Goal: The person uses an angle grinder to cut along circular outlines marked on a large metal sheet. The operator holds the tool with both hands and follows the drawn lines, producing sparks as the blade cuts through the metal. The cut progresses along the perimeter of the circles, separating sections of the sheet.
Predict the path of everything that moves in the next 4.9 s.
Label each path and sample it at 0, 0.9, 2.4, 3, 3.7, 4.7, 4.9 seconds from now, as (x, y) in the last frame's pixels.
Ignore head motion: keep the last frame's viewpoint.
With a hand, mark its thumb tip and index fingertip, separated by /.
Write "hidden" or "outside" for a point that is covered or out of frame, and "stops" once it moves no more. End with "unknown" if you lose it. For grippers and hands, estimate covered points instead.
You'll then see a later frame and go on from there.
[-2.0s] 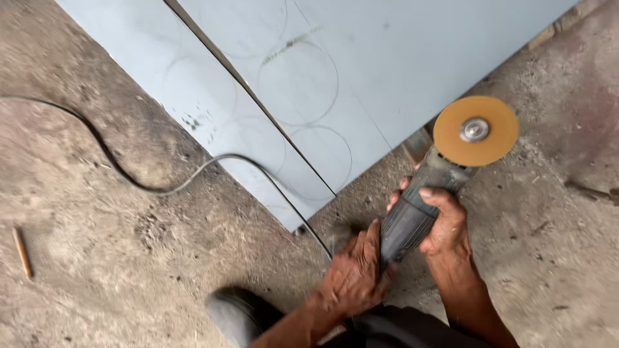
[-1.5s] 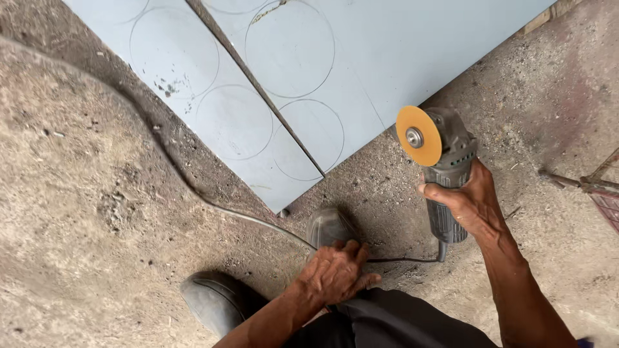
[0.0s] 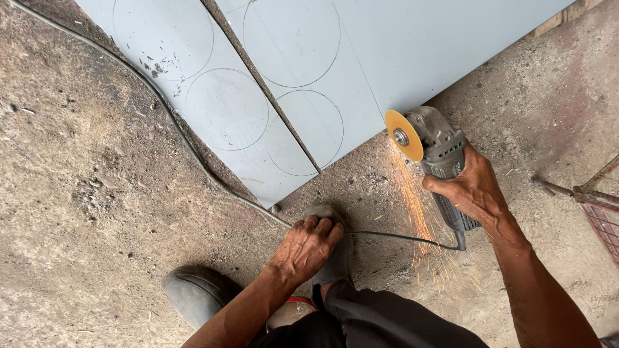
angle grinder with orange disc: (441, 162) (440, 161) (438, 158) (437, 157) (439, 155) stops
black power cord: (198, 161) (191, 154) (190, 148) (197, 154) (208, 153) (193, 144) (193, 144)
left hand: (323, 240)/(338, 223) (324, 240)/(337, 224) (341, 243)/(349, 223) (413, 239)/(398, 210) (450, 204)/(437, 195) (455, 198)/(442, 196) (455, 200)/(441, 197)
right hand: (428, 183)/(438, 146) (425, 181)/(434, 150) (425, 180)/(435, 151) (420, 175)/(431, 143) stops

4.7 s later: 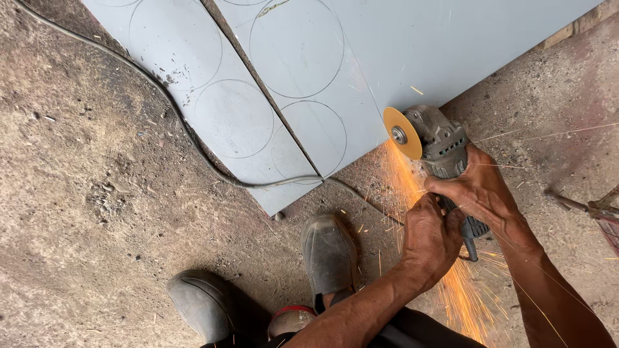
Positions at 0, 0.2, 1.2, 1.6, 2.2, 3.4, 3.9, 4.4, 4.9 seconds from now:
angle grinder with orange disc: (444, 162) (445, 163) (443, 161) (442, 157) (441, 160) (440, 153) (441, 151) (439, 145) (439, 143)
left hand: (459, 212)/(446, 209) (459, 213)/(445, 210) (458, 211)/(452, 215) (459, 216)/(450, 217) (493, 240)/(446, 222) (498, 241)/(445, 203) (495, 241)/(440, 201) (503, 235)/(443, 192) (505, 233)/(445, 189)
right hand: (427, 182)/(432, 153) (426, 184)/(435, 155) (426, 182)/(431, 157) (428, 179)/(433, 154) (428, 182)/(433, 161) (426, 176)/(434, 148) (433, 176)/(426, 136) (424, 168)/(429, 133) (421, 167)/(428, 139)

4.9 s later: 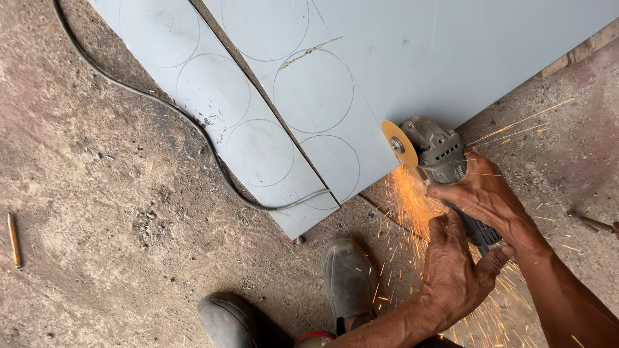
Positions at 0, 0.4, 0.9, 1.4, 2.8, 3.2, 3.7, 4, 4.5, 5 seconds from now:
angle grinder with orange disc: (446, 169) (447, 170) (443, 166) (440, 157) stops
left hand: (514, 252)/(455, 212) (510, 255)/(464, 224) (510, 247)/(452, 210) (504, 242)/(447, 204) (501, 235)/(442, 196) (502, 237)/(445, 198) (504, 242)/(449, 206) (504, 241)/(448, 206) (501, 244)/(448, 203) (501, 238)/(450, 203)
right hand: (431, 191)/(436, 165) (432, 191)/(437, 165) (429, 188)/(431, 158) (425, 183)/(433, 154) (423, 175)/(432, 156) (428, 176)/(434, 158) (426, 183)/(436, 153) (423, 175)/(427, 147) (426, 181)/(433, 158) (422, 178)/(440, 154)

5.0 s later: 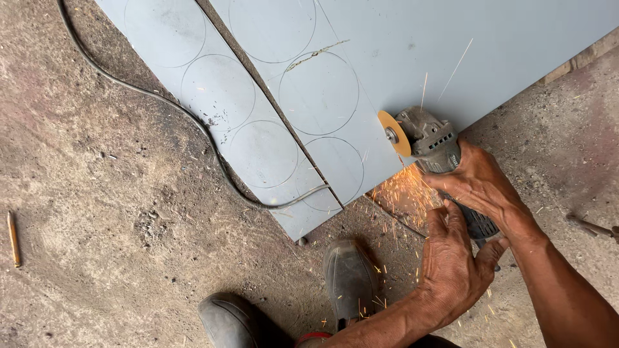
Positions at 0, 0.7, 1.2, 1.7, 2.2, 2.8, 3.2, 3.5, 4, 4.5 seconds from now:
angle grinder with orange disc: (440, 159) (438, 155) (436, 152) (436, 150) (435, 147) (434, 144) (433, 134) (430, 137) stops
left hand: (504, 242)/(454, 206) (499, 243)/(452, 205) (497, 239)/(451, 202) (497, 237)/(450, 202) (498, 231)/(452, 196) (495, 229)/(448, 195) (492, 221)/(447, 185) stops
right hand: (426, 181)/(443, 157) (422, 177)/(430, 154) (423, 176)/(431, 155) (421, 174)/(428, 151) (419, 171)/(427, 147) (419, 167)/(427, 144) (416, 160)/(424, 133) (414, 157)/(415, 132) (416, 164)/(425, 138) (414, 164)/(427, 132)

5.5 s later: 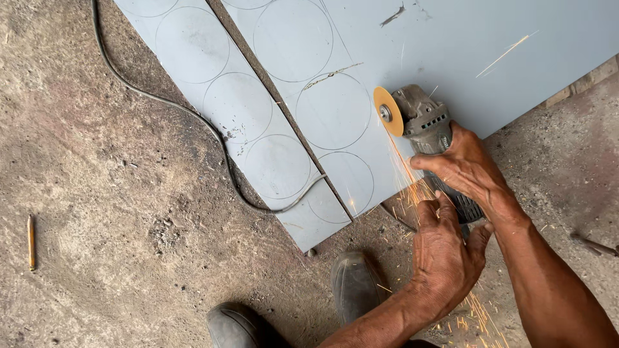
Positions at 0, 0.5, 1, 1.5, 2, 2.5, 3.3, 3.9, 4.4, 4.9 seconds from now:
angle grinder with orange disc: (432, 141) (433, 143) (433, 143) (433, 146) (432, 145) (430, 140) (428, 135) (427, 136) (426, 133) (426, 126)
left hand: (489, 229)/(439, 194) (491, 236)/(445, 203) (493, 233)/(446, 200) (495, 234)/(447, 201) (491, 234)/(447, 204) (491, 226)/(444, 197) (489, 221)/(442, 191) (486, 224)/(441, 195) (487, 218)/(441, 187) (483, 213)/(437, 185)
right hand: (416, 163)/(427, 133) (416, 166)/(429, 128) (415, 165)/(426, 123) (417, 168)/(428, 131) (416, 169)/(425, 138) (414, 164)/(425, 127) (412, 161)/(427, 120) (410, 160)/(426, 117) (409, 158)/(429, 111) (407, 152)/(425, 104)

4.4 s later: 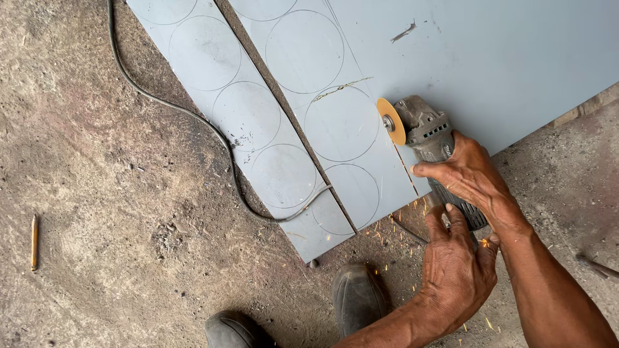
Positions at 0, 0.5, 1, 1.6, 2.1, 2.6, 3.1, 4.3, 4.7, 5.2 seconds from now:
angle grinder with orange disc: (434, 149) (434, 142) (433, 143) (431, 135) (430, 136) (430, 134) (425, 117) (484, 111) (523, 157) (535, 158)
black power cord: (234, 171) (234, 171) (234, 171) (234, 171) (234, 171) (234, 171) (234, 171) (234, 171) (224, 191) (185, 202)
left hand: (495, 239)/(448, 204) (491, 232)/(444, 201) (493, 232)/(448, 204) (488, 224)/(441, 195) (490, 225)/(445, 194) (486, 223)/(446, 194) (483, 210)/(438, 182) (507, 206)/(443, 177) (453, 270)/(423, 238) (369, 303)/(360, 262)
right hand: (416, 173)/(437, 127) (414, 167)/(434, 120) (417, 167)/(429, 138) (419, 151)/(412, 114) (441, 141)/(424, 109) (411, 154)/(415, 122) (409, 138)/(412, 102) (461, 120)/(459, 94) (553, 75)/(497, 90) (480, 167)/(537, 108)

